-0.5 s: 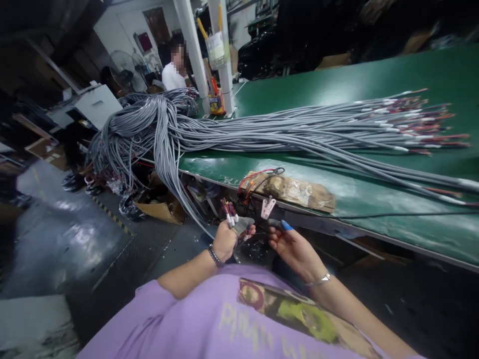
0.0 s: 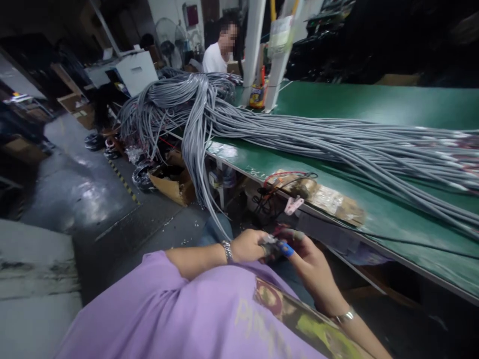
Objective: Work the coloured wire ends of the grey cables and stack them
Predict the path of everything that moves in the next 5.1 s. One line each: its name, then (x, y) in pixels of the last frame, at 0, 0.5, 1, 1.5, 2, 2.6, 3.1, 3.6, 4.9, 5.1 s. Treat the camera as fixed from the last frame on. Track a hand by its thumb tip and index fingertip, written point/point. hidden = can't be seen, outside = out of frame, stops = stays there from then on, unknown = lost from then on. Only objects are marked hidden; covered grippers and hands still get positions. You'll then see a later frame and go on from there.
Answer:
bunch of grey cables with coloured wire ends: (268, 242) (280, 248) (257, 229) (251, 218) (256, 222) (261, 225) (254, 216) stops
left hand: (285, 253)/(277, 254) (288, 250)/(287, 255) (281, 238)/(266, 243) (272, 222)/(262, 229) (277, 225)/(265, 235) (284, 237)/(265, 237) (277, 220)/(264, 228) (275, 217)/(264, 225) (277, 222)/(263, 228) (278, 221)/(263, 228)
right hand: (281, 245)/(280, 236) (290, 257)/(291, 252) (275, 230)/(274, 237) (277, 228)/(278, 241) (275, 222)/(273, 228) (274, 225)/(276, 230) (278, 220)/(277, 229) (279, 219)/(279, 230) (276, 219)/(276, 229) (276, 222)/(277, 233)

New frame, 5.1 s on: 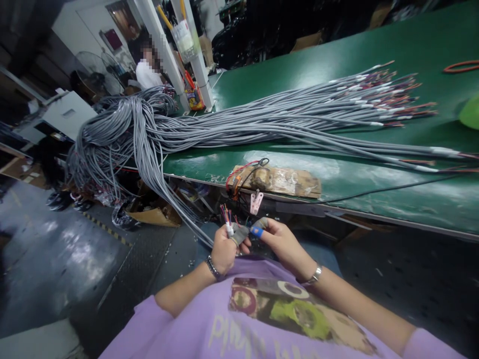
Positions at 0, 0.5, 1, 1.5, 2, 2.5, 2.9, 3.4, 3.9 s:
bunch of grey cables with coloured wire ends: (230, 227) (237, 233) (238, 233) (233, 231) (234, 232) (231, 228) (237, 222) stops
left hand: (251, 225)/(243, 234) (259, 236)/(246, 240) (258, 237)/(247, 242) (255, 232)/(245, 238) (256, 232)/(245, 239) (254, 230)/(245, 240) (262, 225)/(253, 233) stops
right hand: (249, 228)/(256, 235) (246, 228)/(247, 220) (246, 228)/(250, 220) (254, 223)/(256, 216) (248, 226)/(255, 219) (261, 198)/(256, 211) (256, 191)/(250, 201) stops

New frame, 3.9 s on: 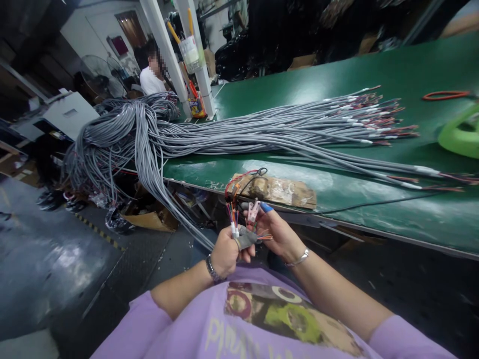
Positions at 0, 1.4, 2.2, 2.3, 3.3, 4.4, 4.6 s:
left hand: (260, 232)/(250, 241) (256, 228)/(251, 236) (256, 232)/(249, 242) (256, 229)/(248, 239) (252, 230)/(245, 241) stops

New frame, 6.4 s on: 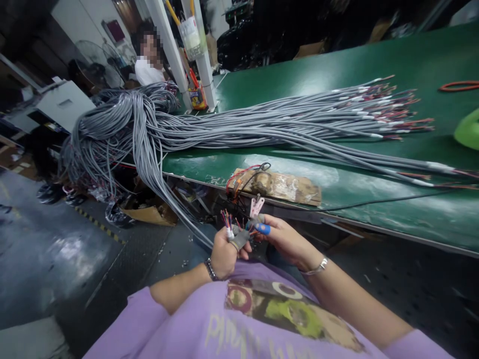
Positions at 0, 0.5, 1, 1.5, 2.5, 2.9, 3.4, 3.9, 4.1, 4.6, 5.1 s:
left hand: (252, 229)/(244, 236) (251, 228)/(243, 236) (258, 224)/(249, 232) (255, 230)/(244, 238) (255, 234)/(244, 243) (254, 237)/(244, 242) (255, 236)/(248, 244) (259, 241)/(253, 254) (247, 230)/(245, 242) (245, 228)/(245, 239) (252, 234)/(248, 248)
right hand: (254, 226)/(251, 227) (260, 204)/(256, 213) unknown

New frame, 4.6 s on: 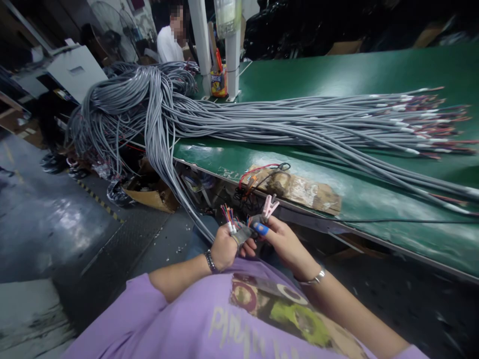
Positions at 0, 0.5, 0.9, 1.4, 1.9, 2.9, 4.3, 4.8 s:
bunch of grey cables with coloured wire ends: (233, 227) (238, 231) (232, 228) (231, 223) (244, 218) (243, 223) stops
left hand: (254, 226)/(250, 235) (260, 232)/(252, 245) (254, 226)/(250, 238) (254, 226)/(247, 236) (266, 221)/(261, 232) (268, 228)/(260, 239) (267, 222)/(258, 234) (268, 223)/(259, 234)
right hand: (253, 223)/(252, 226) (250, 223)/(254, 231) (251, 223)/(256, 232) (273, 209)/(266, 219) (277, 195)/(254, 208) (270, 198)/(261, 201) unknown

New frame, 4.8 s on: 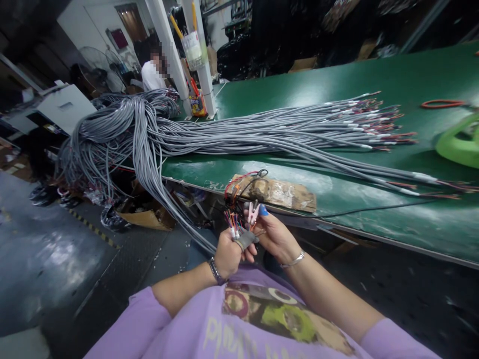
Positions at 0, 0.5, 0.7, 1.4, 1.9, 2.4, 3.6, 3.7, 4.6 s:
left hand: (256, 229)/(251, 242) (250, 229)/(247, 243) (252, 227)/(248, 241) (251, 232)/(248, 247) (257, 241)/(250, 250) (247, 233)/(247, 248) (252, 234)/(247, 245) (247, 232)/(245, 243) (254, 227)/(251, 241)
right hand: (257, 205)/(249, 209) (256, 205)/(251, 207) (256, 206)/(250, 208) (260, 209)/(249, 218) (244, 233)/(247, 237) (256, 222)/(253, 232) (244, 230)/(247, 233) (244, 229)/(249, 234) (258, 203)/(247, 217)

